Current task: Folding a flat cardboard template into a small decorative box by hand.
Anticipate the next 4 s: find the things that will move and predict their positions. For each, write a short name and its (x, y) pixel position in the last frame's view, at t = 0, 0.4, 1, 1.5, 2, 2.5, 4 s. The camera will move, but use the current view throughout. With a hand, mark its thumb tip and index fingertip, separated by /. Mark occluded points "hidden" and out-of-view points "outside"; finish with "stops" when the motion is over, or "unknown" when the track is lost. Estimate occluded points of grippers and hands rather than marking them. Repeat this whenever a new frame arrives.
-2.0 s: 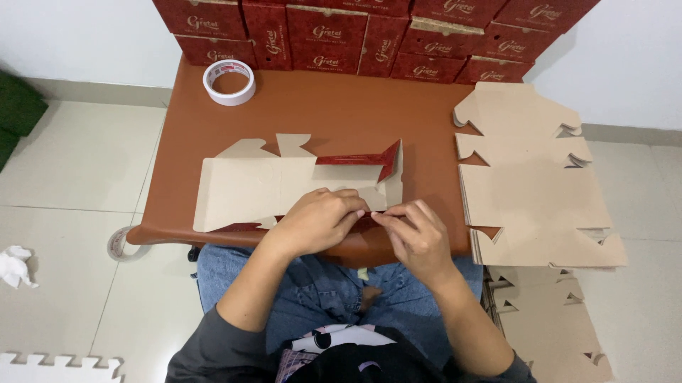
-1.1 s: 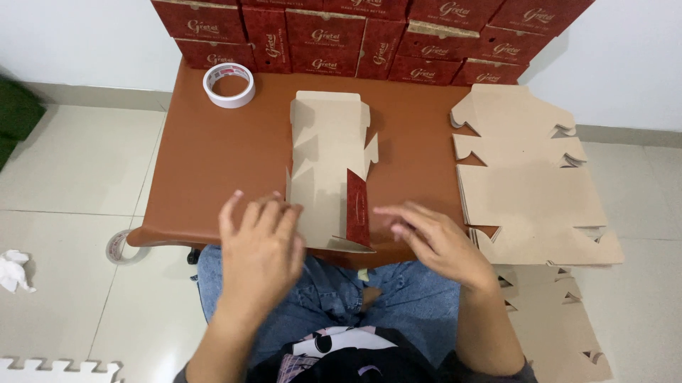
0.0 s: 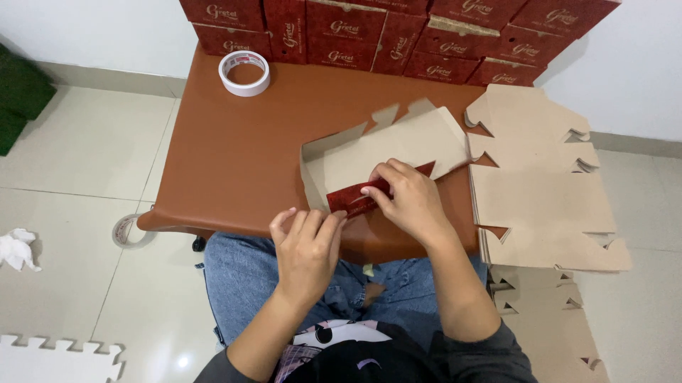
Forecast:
red and tan cardboard box with floral lid: (378, 160) (375, 159) (371, 159) (369, 157) (368, 151) (376, 148) (386, 150)
left hand: (340, 218)/(343, 217) (336, 206)/(338, 208) (337, 203)/(337, 185) (336, 205)/(335, 201) (336, 205)/(335, 203) (391, 238)/(392, 199) (375, 193)/(380, 183)
right hand: (371, 191)/(374, 185) (373, 196)/(368, 196) (428, 191)/(424, 167) (390, 196)/(383, 195) (366, 199)/(359, 202) (416, 197)/(421, 174) (392, 215)/(385, 202)

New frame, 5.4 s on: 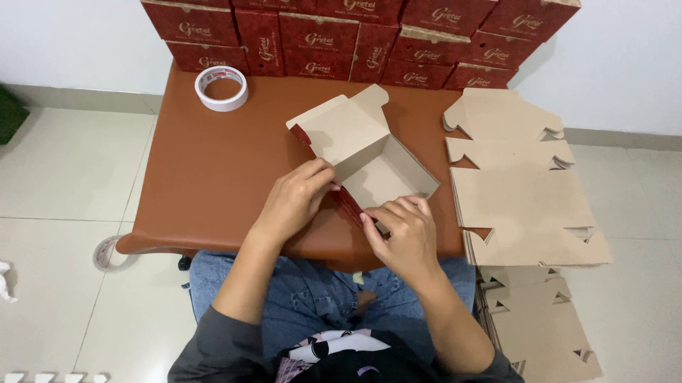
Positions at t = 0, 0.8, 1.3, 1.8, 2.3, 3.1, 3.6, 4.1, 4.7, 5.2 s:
red and tan cardboard box with floral lid: (364, 156) (363, 162) (358, 161) (359, 156) (359, 184) (367, 182) (363, 184) (360, 187) stops
left hand: (336, 183)/(335, 186) (372, 245)/(361, 213) (293, 97)/(294, 108) (330, 101)/(320, 98) (319, 194)/(322, 154) (317, 198)/(327, 154) (336, 212)/(340, 186) (337, 222)/(344, 209) (333, 231)/(334, 228) (327, 236)/(337, 226)
right hand: (364, 215)/(365, 214) (429, 198)/(423, 177) (439, 106)/(420, 112) (409, 104)/(410, 94) (392, 195)/(403, 160) (404, 201)/(403, 168) (405, 202)/(400, 185) (401, 213)/(399, 200) (406, 218)/(399, 209) (406, 216)/(396, 210)

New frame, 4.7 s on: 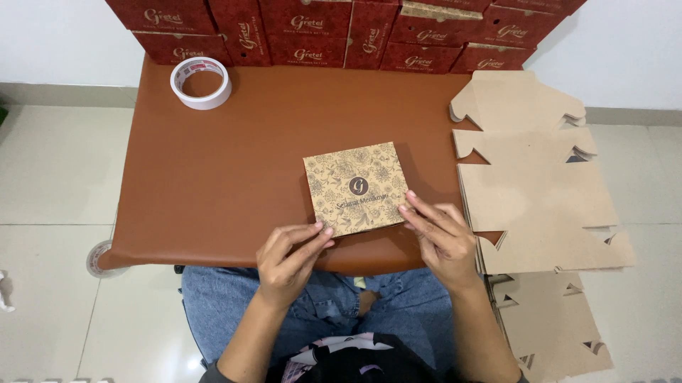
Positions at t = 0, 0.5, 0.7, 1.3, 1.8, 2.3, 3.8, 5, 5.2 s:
red and tan cardboard box with floral lid: (357, 189) (358, 190) (357, 180) outside outside outside hidden hidden hidden
red and tan die-cut cardboard template: (533, 173) (533, 173) (533, 173) (533, 173) (533, 173) (533, 173) (547, 172) (374, 175) (352, 173)
left hand: (329, 236)/(330, 234) (323, 242)/(333, 231) (316, 232)/(323, 214) outside outside outside (351, 205)/(342, 174) (298, 272)/(289, 226) (311, 264)/(313, 244)
right hand: (408, 218)/(399, 210) (408, 216)/(396, 210) (398, 222)/(397, 203) outside outside outside (488, 265)/(495, 231) (351, 253)/(343, 239) (329, 249)/(323, 235)

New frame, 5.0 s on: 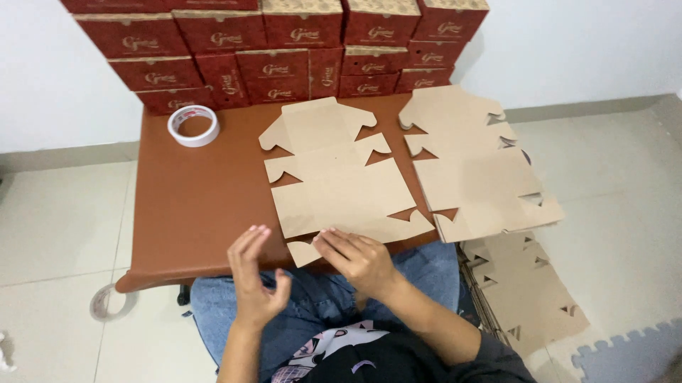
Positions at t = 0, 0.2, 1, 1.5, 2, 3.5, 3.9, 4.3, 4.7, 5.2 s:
red and tan die-cut cardboard template: (336, 179) (317, 180) (311, 166) (314, 164) (317, 170) (310, 185) (315, 190) (321, 174) (310, 206) (310, 195)
left hand: (282, 275)/(268, 232) (294, 267)/(292, 248) (271, 221)/(270, 211) (261, 225)/(272, 210) (296, 278)/(273, 212) (256, 205)/(243, 185) (270, 200)/(248, 160) (255, 186)/(262, 172) (265, 232)/(265, 235) (270, 195)/(260, 183)
right hand: (328, 251)/(318, 239) (308, 251)/(300, 239) (356, 225)/(352, 200) (261, 268)/(266, 219) (347, 253)/(357, 196) (272, 231)/(263, 197) (349, 189)/(363, 146) (379, 169)/(371, 161) (374, 207)/(368, 201) (338, 193)/(343, 167)

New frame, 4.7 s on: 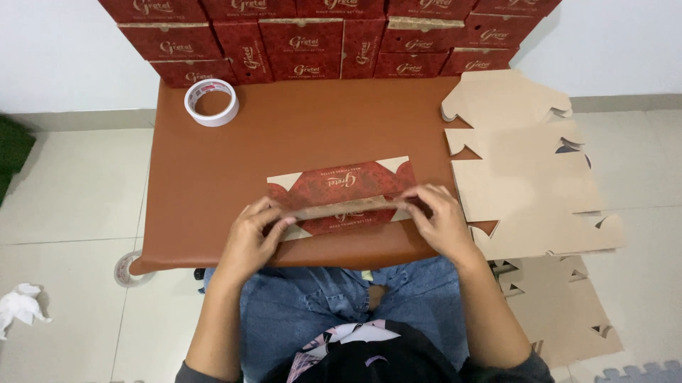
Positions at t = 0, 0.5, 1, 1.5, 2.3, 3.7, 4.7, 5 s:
red and tan die-cut cardboard template: (341, 200) (341, 186) (342, 188) (340, 191) (351, 195) (351, 184) (359, 190) (361, 192)
left hand: (291, 222)/(290, 225) (298, 182)/(289, 167) (297, 183)/(286, 160) (298, 177)/(317, 140) (299, 182)/(291, 152) (307, 204)/(291, 170) (363, 132)/(343, 102) (381, 239)/(359, 172)
right hand: (409, 207)/(403, 200) (370, 188)/(379, 159) (304, 229)/(314, 189) (358, 178)/(361, 136) (308, 197)/(313, 158) (398, 242)/(388, 211) (405, 254)/(391, 219) (401, 254)/(387, 218)

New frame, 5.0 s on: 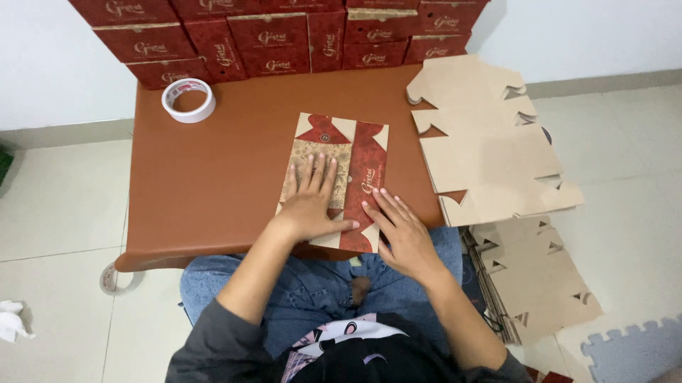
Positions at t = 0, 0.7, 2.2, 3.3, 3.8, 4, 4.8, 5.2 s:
red and tan die-cut cardboard template: (336, 181) (270, 196) (275, 183) (275, 179) (263, 179) (262, 176) (274, 172) (275, 166)
left hand: (358, 224)/(333, 162) (188, 219)/(163, 188) (354, 238)/(349, 209) (299, 213)/(286, 196) (260, 285)/(251, 224) (237, 253)/(241, 230) (235, 219)/(242, 212) (231, 271)/(230, 231)
right hand: (380, 238)/(363, 204) (350, 241)/(306, 223) (370, 221)/(356, 211) (327, 240)/(332, 203) (311, 236)/(309, 207) (318, 231)/(315, 204) (251, 261)/(244, 226) (274, 242)/(263, 214)

